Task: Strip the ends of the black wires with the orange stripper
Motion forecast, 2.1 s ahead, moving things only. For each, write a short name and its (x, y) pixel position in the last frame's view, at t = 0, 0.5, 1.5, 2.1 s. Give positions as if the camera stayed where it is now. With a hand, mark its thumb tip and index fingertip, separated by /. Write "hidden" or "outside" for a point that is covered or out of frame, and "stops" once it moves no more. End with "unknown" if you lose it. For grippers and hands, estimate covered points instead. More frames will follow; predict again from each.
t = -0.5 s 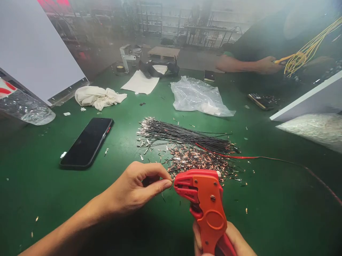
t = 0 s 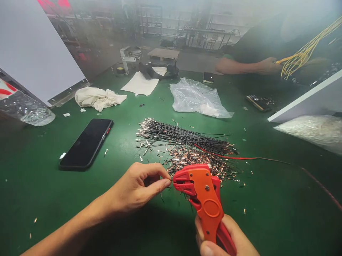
orange and red wire stripper: hidden (217, 185) (230, 173) (229, 176)
short black wire: (171, 181) (170, 171) hidden hidden
left hand: (168, 181)/(168, 189) (162, 172)/(167, 175) (174, 201)/(181, 198) (173, 194)/(180, 196)

